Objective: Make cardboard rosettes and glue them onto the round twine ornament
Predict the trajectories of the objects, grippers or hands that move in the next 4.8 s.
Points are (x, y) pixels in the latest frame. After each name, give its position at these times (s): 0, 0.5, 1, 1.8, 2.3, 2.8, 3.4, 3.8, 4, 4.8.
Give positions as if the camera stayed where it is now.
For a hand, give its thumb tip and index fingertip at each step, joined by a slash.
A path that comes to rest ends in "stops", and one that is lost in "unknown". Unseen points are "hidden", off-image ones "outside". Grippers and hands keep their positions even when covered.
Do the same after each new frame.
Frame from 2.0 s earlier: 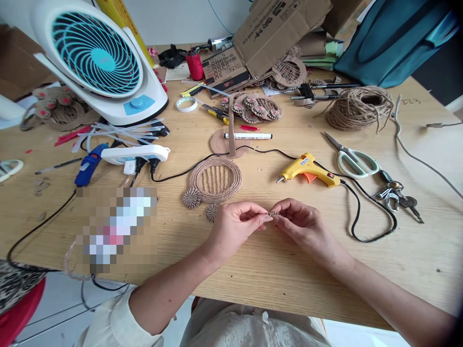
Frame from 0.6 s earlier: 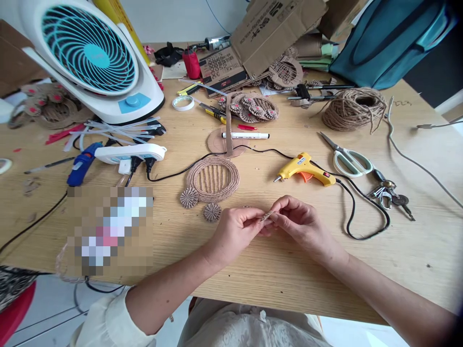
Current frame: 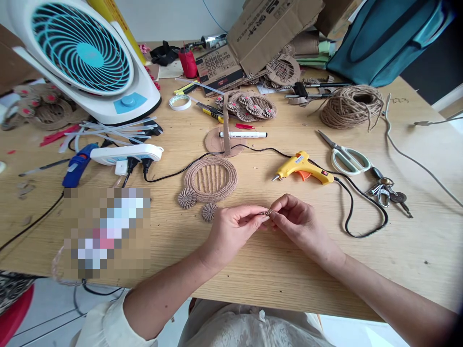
left hand: (268, 217)/(271, 212) (265, 211)/(267, 216) (267, 217)/(271, 217) (268, 214)/(270, 217) (269, 217)/(269, 222) (273, 221)/(271, 226) (273, 223)/(269, 228) (273, 222)/(271, 224) (273, 220)/(272, 223) (271, 210)/(276, 216)

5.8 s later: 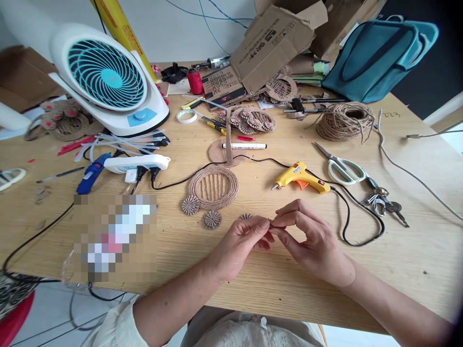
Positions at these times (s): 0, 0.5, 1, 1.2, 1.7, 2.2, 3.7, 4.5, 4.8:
small pleated cardboard strip: (270, 225) (265, 222) (268, 218) (268, 218) (266, 221) (265, 219) (268, 224) (267, 221) (261, 218)
left hand: (273, 222)/(279, 235) (267, 220)/(264, 220) (264, 217)/(260, 215) (263, 215)/(259, 215) (261, 215)/(258, 214) (261, 215)/(260, 213) (273, 224)/(266, 229) (268, 223)/(265, 227) (263, 216)/(262, 220)
right hand: (277, 231)/(275, 230) (279, 226)/(277, 212) (267, 227)/(271, 225) (271, 226)/(271, 222) (273, 224)/(273, 223) (278, 222)/(275, 219) (269, 226)/(272, 231) (279, 214)/(278, 226) (330, 183)/(329, 177)

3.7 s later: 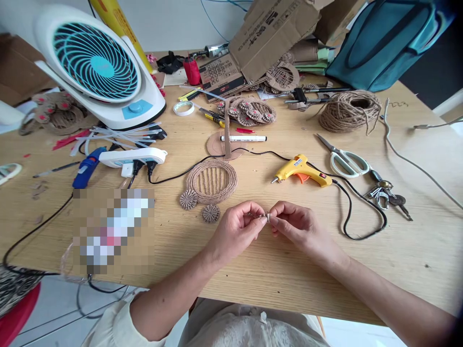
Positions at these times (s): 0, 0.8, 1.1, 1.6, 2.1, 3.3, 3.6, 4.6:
small pleated cardboard strip: (267, 218) (266, 215) (259, 212) (255, 206) (256, 207) (251, 207) (258, 215) (259, 213)
yellow hot glue gun: (300, 168) (300, 168) (300, 168) (300, 168) (299, 168) (297, 183) (303, 166) (313, 154)
left hand: (272, 217)/(265, 223) (267, 216)/(264, 221) (262, 210)/(260, 213) (257, 206)/(253, 210) (257, 207)/(254, 211) (254, 209)/(251, 214) (260, 215)/(258, 221) (261, 216)/(259, 221)
right hand: (268, 219)/(271, 224) (278, 207)/(277, 219) (332, 175)/(331, 170) (324, 175)/(325, 166) (298, 180)/(305, 169) (311, 209)/(325, 183) (301, 188)/(312, 173) (315, 187)/(298, 186)

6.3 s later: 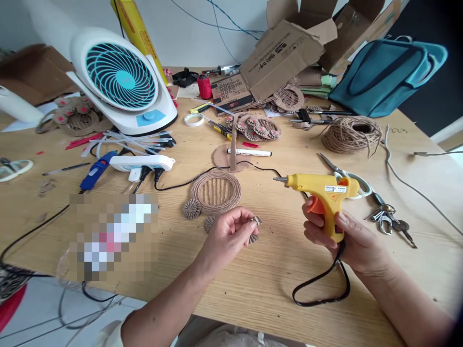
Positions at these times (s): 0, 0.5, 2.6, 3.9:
small pleated cardboard strip: (256, 221) (248, 215) (246, 219) (243, 215)
yellow hot glue gun: (325, 191) (319, 220) (301, 232) (308, 214)
left hand: (258, 223)/(255, 227) (252, 220)/(250, 222) (250, 221)/(251, 225) (248, 217)/(249, 221)
right hand: (335, 216)/(309, 208) (331, 231)/(302, 230) (314, 253)/(313, 258) (322, 223)/(291, 233)

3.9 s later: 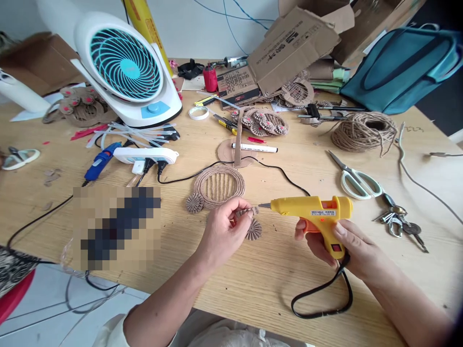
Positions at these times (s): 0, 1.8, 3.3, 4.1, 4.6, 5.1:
small pleated cardboard strip: (247, 211) (262, 218) (275, 237) (251, 207) (268, 212) (270, 216)
yellow hot glue gun: (318, 212) (297, 172) stops
left hand: (253, 213)/(253, 217) (264, 220)/(261, 223) (278, 239)/(273, 241) (256, 212)/(252, 211) (271, 209)/(267, 208) (269, 209)/(266, 211)
right hand: (331, 223)/(297, 231) (306, 178)/(307, 174) (245, 167)/(238, 159) (317, 181)/(310, 178) (274, 236)/(271, 220) (274, 224)/(276, 224)

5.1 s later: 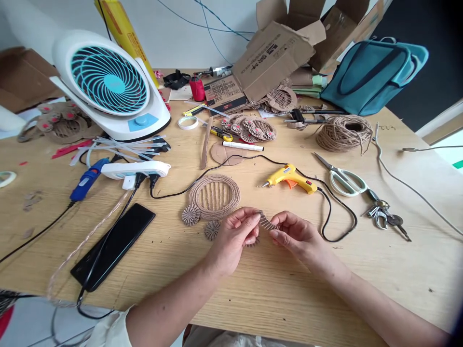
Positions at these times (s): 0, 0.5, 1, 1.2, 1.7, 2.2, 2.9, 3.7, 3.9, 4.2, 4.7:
small pleated cardboard strip: (266, 223) (269, 226) (267, 225) (267, 225) (270, 230) (257, 224) (260, 228) (258, 221) (250, 216) stops
yellow hot glue gun: (289, 175) (289, 175) (289, 175) (289, 175) (289, 175) (289, 175) (288, 176) (295, 177) (294, 183) (299, 185) (301, 191)
left hand: (265, 216)/(262, 217) (270, 222)/(266, 225) (264, 217)/(259, 222) (268, 220)/(261, 222) (271, 225)/(265, 226) (260, 219)/(254, 218) (271, 226)/(264, 227) (264, 222)/(269, 226) (258, 219)/(264, 216) (258, 218)/(257, 220) (256, 219)/(253, 224)
right hand: (271, 231)/(272, 230) (272, 229)/(273, 229) (269, 230)/(270, 232) (266, 233)/(272, 234) (267, 231)/(270, 235) (288, 215)/(286, 209) (289, 189)/(298, 177) (294, 189)/(301, 183) (295, 197)/(303, 187) (301, 204)/(311, 185) (303, 209)/(313, 185)

